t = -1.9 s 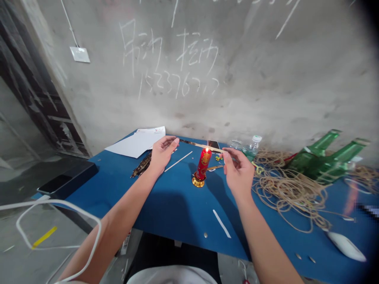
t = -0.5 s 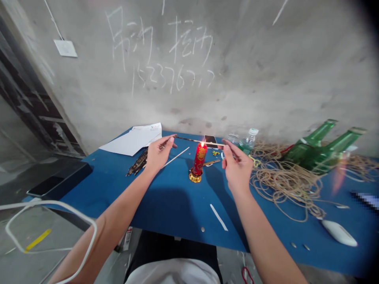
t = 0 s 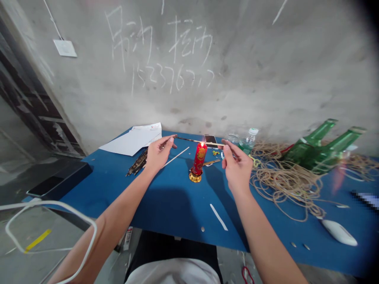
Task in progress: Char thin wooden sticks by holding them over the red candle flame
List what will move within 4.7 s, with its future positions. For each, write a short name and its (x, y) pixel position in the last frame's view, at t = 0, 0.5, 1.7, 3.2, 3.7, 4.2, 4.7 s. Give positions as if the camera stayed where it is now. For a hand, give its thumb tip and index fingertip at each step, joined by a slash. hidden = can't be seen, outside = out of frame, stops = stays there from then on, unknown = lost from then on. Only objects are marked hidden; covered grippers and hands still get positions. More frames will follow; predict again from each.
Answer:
right hand: (226, 146)/(223, 140) (227, 146)/(225, 140) (223, 147)/(220, 141) (221, 148)/(219, 140) (223, 147)/(221, 140) (222, 148)/(219, 141) (219, 150)/(217, 142)

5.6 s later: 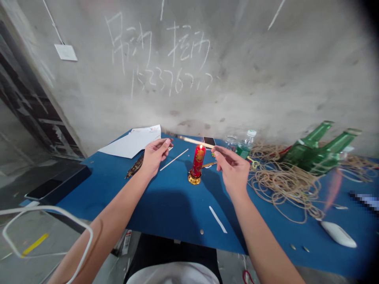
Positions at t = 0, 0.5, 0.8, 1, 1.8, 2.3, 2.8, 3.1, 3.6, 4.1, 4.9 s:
thin partly charred wooden stick: (192, 140) (188, 143) (188, 143) (188, 144) (179, 148) (176, 144) (177, 144) (177, 144) (177, 144) (178, 143) (187, 145)
left hand: (170, 141)/(172, 141) (145, 129)/(149, 135) (161, 140)/(155, 130) (174, 151)/(168, 129) (179, 151)/(173, 131) (173, 145)/(165, 130) (173, 145)/(165, 132) (174, 145)/(167, 133) (176, 145)/(170, 135) (176, 144)/(170, 139) (172, 140)/(178, 148)
right hand: (216, 152)/(215, 147) (214, 154)/(213, 149) (215, 154)/(214, 148) (213, 154)/(213, 149) (207, 158)/(205, 154) (207, 159)/(206, 150) (217, 154)/(215, 147) (219, 153)/(217, 145) (218, 153)/(217, 146) (216, 153)/(216, 145) (217, 153)/(215, 152)

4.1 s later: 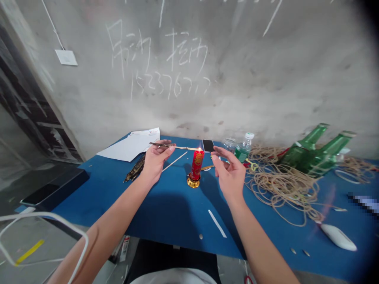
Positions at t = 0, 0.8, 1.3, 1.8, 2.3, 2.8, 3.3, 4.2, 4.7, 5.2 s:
thin partly charred wooden stick: (176, 147) (185, 149) stops
left hand: (175, 148)/(169, 143) (171, 143)/(176, 151) (166, 140)/(171, 148) (164, 139)/(170, 149) (165, 139)/(171, 146) (164, 139)/(170, 145) (166, 140)/(171, 146) (163, 139)/(170, 144) stops
right hand: (214, 157)/(215, 148) (215, 156)/(214, 155) (215, 156)/(214, 154) (213, 157)/(211, 155) (215, 154)/(211, 147) (213, 156)/(209, 148) stops

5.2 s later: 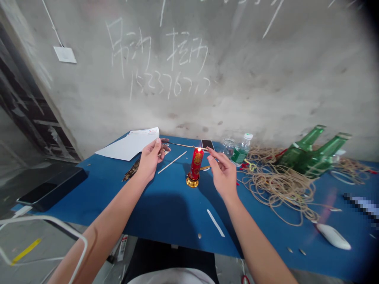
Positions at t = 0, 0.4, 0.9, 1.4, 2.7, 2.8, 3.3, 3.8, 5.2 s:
thin partly charred wooden stick: (185, 146) (185, 145) (185, 146) (186, 146) (185, 146) (185, 146) (183, 146) (178, 155) (188, 165)
left hand: (163, 138)/(169, 142) (162, 137)/(166, 140) (159, 137)/(164, 140) (159, 137)/(164, 139) (160, 138)/(165, 140) (160, 137)/(165, 140) (158, 136)/(163, 140) (158, 137)/(164, 142) (167, 143)/(171, 149)
right hand: (210, 157)/(207, 149) (214, 155)/(210, 149) (215, 156)/(211, 149) (215, 156)/(212, 149) (216, 155)/(213, 148) (216, 156)/(213, 148) (218, 155)/(215, 148) (220, 155)/(217, 147) (192, 178)/(192, 165)

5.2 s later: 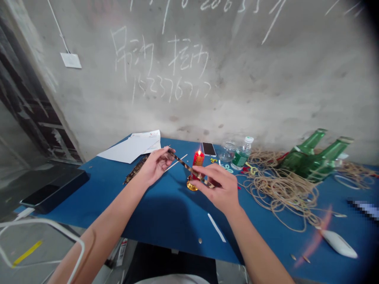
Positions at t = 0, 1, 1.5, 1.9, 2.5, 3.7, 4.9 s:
thin partly charred wooden stick: (189, 168) (202, 167) (189, 149) (185, 147) (195, 156) (193, 152) (195, 152)
left hand: (169, 147)/(172, 152) (185, 166)/(186, 164) (176, 153)/(178, 155) (174, 149)/(176, 154) (179, 156)/(181, 155) (176, 152)/(177, 148) (177, 154)/(176, 150)
right hand: (193, 182)/(193, 168) (204, 169)/(205, 163) (210, 161)/(212, 154) (216, 159)/(213, 153) (218, 159)/(215, 156) (223, 153)/(219, 150) (226, 153)/(222, 151)

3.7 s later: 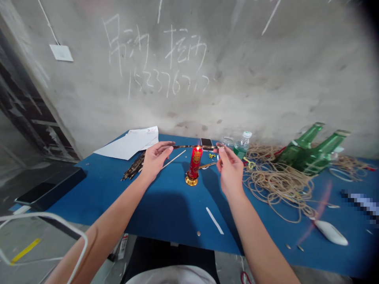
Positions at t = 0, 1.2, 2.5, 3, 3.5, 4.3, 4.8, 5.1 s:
left hand: (173, 148)/(174, 144) (175, 150)/(174, 145) (179, 154)/(179, 147) (178, 152)/(178, 147) (175, 150)/(176, 146) (172, 147)/(171, 145) stops
right hand: (221, 147)/(217, 144) (224, 148)/(220, 146) (228, 147)/(224, 146) (228, 147)/(223, 147) (226, 147)/(222, 148) (221, 149)/(217, 147) stops

